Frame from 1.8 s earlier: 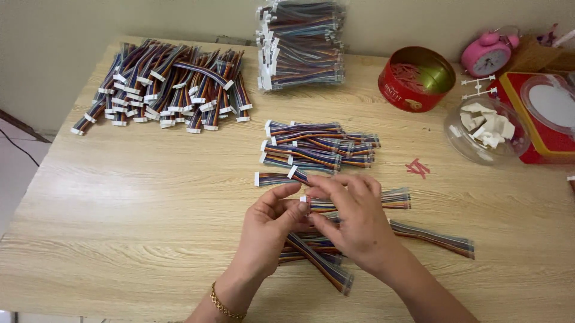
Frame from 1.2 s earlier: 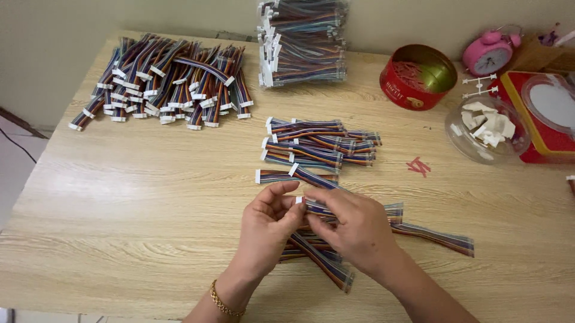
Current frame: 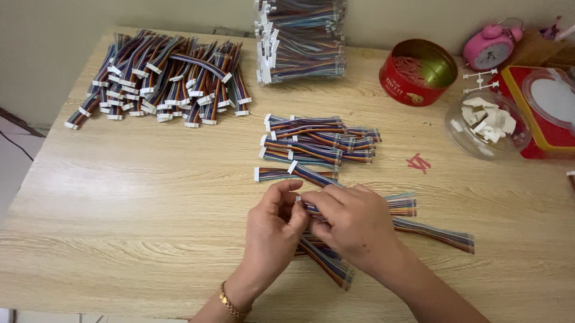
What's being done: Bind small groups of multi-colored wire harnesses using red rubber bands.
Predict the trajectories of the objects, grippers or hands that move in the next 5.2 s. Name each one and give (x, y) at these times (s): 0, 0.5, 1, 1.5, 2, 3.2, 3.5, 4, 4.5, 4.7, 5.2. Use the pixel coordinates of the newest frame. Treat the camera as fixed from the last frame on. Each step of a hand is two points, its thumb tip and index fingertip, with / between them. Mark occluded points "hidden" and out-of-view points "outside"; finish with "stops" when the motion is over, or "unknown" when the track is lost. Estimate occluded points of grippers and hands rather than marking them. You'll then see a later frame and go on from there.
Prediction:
multi-colored wire harness: (354, 206) (348, 208) (346, 204) (334, 178) (345, 184) (347, 199) (348, 201) (346, 201) (336, 202) (311, 215) (306, 215)
multi-colored wire harness: (432, 232) (432, 232) (432, 232) (431, 230) (400, 242) (370, 216) (372, 216) (374, 213) (366, 214) (413, 211) (442, 235)
multi-colored wire harness: (321, 179) (321, 179) (321, 179) (321, 179) (321, 179) (321, 179) (321, 179) (321, 179) (321, 179) (321, 179) (339, 180)
small red band: hidden hidden hidden (285, 190) (292, 193) (304, 208) (306, 210) (308, 214) hidden hidden hidden
left hand: (303, 204)/(302, 186) (302, 203)/(297, 183) (297, 199)/(295, 182) (281, 188)/(284, 179) (287, 193)/(291, 180) (299, 212)/(306, 199) (302, 216)/(308, 202) (305, 218)/(309, 209) (298, 214)/(304, 204) (273, 215)/(276, 203) (302, 171)/(286, 159)
right hand: (314, 224)/(308, 198) (311, 219)/(304, 195) (315, 220)/(310, 193) (398, 226)/(403, 214) (366, 241)/(364, 235) (317, 217)/(329, 218) (317, 221)/(330, 222) (319, 222)/(332, 223) (315, 220)/(328, 221) (364, 203)/(375, 216) (423, 184)/(428, 181)

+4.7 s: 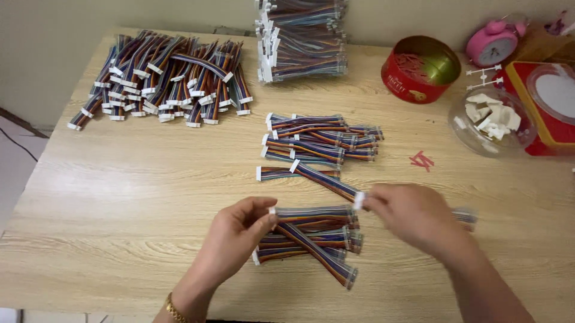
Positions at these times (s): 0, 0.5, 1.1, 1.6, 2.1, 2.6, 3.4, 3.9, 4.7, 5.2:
multi-colored wire harness: (415, 210) (444, 233) stops
multi-colored wire harness: (331, 183) (339, 179) (350, 184) (339, 171) (339, 188) (347, 200) (342, 210) (351, 206) stops
small red band: hidden hidden hidden (367, 181) (316, 200) (312, 203) (303, 210) (307, 215) (310, 214) (305, 206)
left hand: (273, 215)/(277, 203) (303, 170)/(287, 158) (297, 165)/(289, 162) (283, 173)/(287, 168) (292, 196)/(293, 186) (295, 202)/(296, 188) (303, 210)/(299, 192) (300, 211)/(301, 198) (303, 210)/(308, 200) (306, 213)/(307, 197)
right hand: (365, 201)/(377, 215) (426, 181)/(431, 179) (428, 165)/(433, 166) (375, 186)/(362, 172) (324, 215)/(312, 186) (314, 217)/(311, 189) (310, 224)/(307, 202) (312, 226)/(307, 206) (315, 225)/(312, 203) (316, 224)/(311, 202)

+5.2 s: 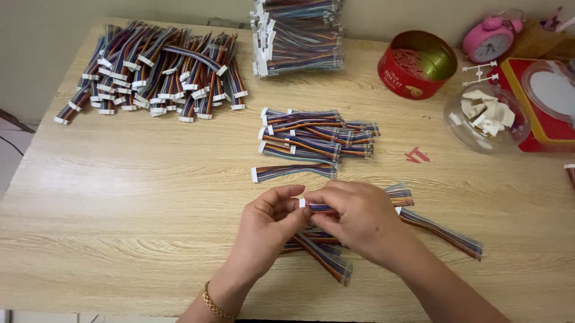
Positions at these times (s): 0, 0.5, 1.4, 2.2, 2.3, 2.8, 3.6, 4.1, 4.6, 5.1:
multi-colored wire harness: (440, 231) (440, 231) (392, 227) (378, 215) (377, 214) stops
multi-colored wire harness: (356, 202) (355, 190) (361, 198) (352, 199) (351, 198) (350, 202) (345, 202) stops
small red band: (302, 202) (298, 195) (306, 206) (308, 220) (308, 219) (310, 221) (310, 221) (313, 218) (312, 224) (311, 218)
left hand: (304, 209)/(304, 193) (295, 198)/(297, 188) (306, 212)/(307, 201) (305, 226)/(309, 214) (305, 225)/(309, 213) (307, 227)/(312, 215) (307, 225)/(311, 214) (309, 222)/(314, 214) (313, 231)/(314, 223) (308, 221)/(312, 213)
right hand: (314, 220)/(308, 198) (429, 204)/(433, 185) (326, 219)/(341, 219) (322, 227)/(337, 227) (322, 227)/(336, 227) (323, 228)/(333, 227) (322, 225)/(335, 225) (324, 224)/(336, 224) (327, 230)/(338, 230) (324, 225)/(339, 227)

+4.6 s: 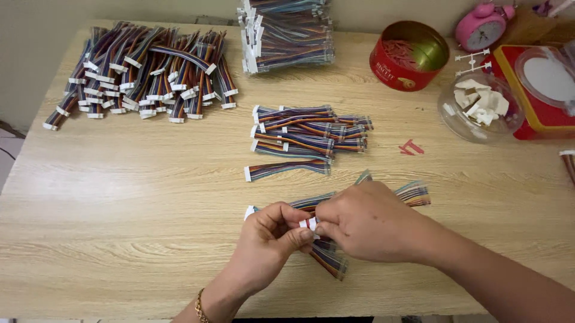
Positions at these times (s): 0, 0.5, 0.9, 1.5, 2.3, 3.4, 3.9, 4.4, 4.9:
multi-colored wire harness: (370, 208) (367, 210) (371, 212) (370, 214) (359, 213) (358, 213) (358, 218) (409, 206) (421, 214)
multi-colored wire harness: (340, 201) (339, 203) (339, 208) (340, 206) (335, 205) (327, 201) (331, 205) (306, 209) (300, 210)
small red band: (307, 223) (306, 217) (307, 227) (310, 221) (302, 220) (297, 214) hidden hidden hidden
left hand: (308, 230)/(309, 223) (302, 221)/(307, 213) (305, 232)/(308, 226) (306, 227)/(310, 214) (298, 223)/(302, 219) (289, 212)/(296, 207) (293, 221)/(301, 217) (270, 220)/(270, 209) (259, 178)/(252, 166)
right hand: (321, 230)/(332, 229) (318, 224)/(333, 226) (320, 233)/(330, 231) (323, 231)/(337, 229) (311, 225)/(325, 225) (307, 221)/(322, 221) (308, 226)/(323, 228) (359, 200)/(363, 205) (418, 163)/(423, 159)

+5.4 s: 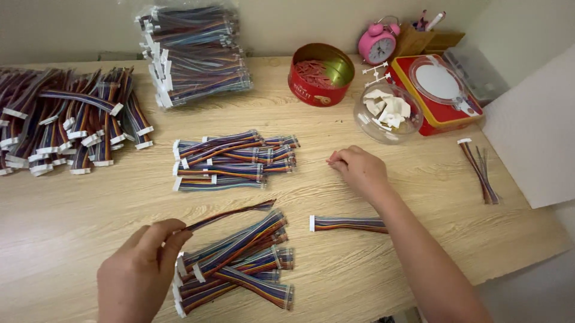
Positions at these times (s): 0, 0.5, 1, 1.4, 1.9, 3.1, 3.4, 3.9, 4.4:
multi-colored wire harness: (229, 214) (230, 226) (220, 209) (232, 222) (251, 225) (247, 241) (247, 239) (253, 238) (250, 244)
small red band: hidden (336, 153) (275, 204) (228, 239) (203, 247) (206, 252) (208, 247) (210, 250) hidden
left hand: (186, 233)/(177, 228) (189, 242)/(190, 238) (184, 235)/(185, 221) (193, 238)/(196, 223) (198, 244)/(201, 228) (201, 248)/(194, 221) (196, 244)/(195, 221) (199, 246)/(196, 222) (207, 249)/(192, 225)
right hand: (331, 163)/(331, 161) (342, 152)/(346, 152) (282, 194)/(274, 190) (235, 248)/(226, 230) (210, 258)/(199, 232) (214, 266)/(204, 240) (214, 263)/(201, 236) (213, 265)/(205, 242) (217, 269)/(199, 248)

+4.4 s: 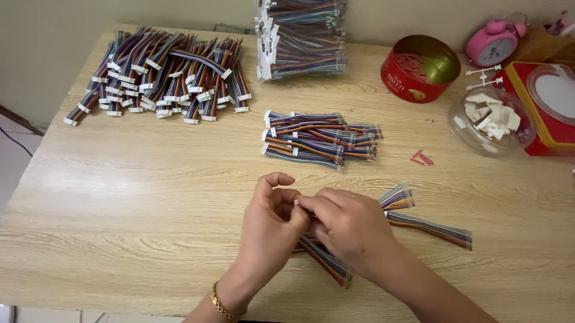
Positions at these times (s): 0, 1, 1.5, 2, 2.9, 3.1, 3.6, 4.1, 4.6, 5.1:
multi-colored wire harness: (429, 227) (429, 227) (429, 227) (429, 227) (429, 227) (429, 227) (429, 227) (429, 227) (424, 225) (417, 222)
multi-colored wire harness: (354, 207) (348, 207) (353, 205) (358, 206) (360, 210) (356, 209) (355, 207) (359, 208) (327, 181) (323, 178)
small red band: hidden hidden (306, 207) (305, 211) hidden hidden hidden hidden (281, 189) (279, 188)
left hand: (303, 206)/(293, 182) (302, 203)/(291, 188) (295, 200)/(285, 182) (297, 205)/(290, 182) (305, 210)/(292, 192) (306, 208)/(294, 193) (305, 211)/(293, 189) (304, 206)/(296, 187) (274, 189)/(276, 178) (271, 187)/(275, 179)
right hand: (313, 224)/(303, 201) (311, 221)/(307, 198) (312, 220)/(305, 196) (311, 225)/(308, 200) (310, 234)/(306, 207) (306, 230)/(305, 207) (316, 229)/(306, 203) (317, 222)/(310, 200) (384, 215)/(387, 196) (399, 220)/(397, 215)

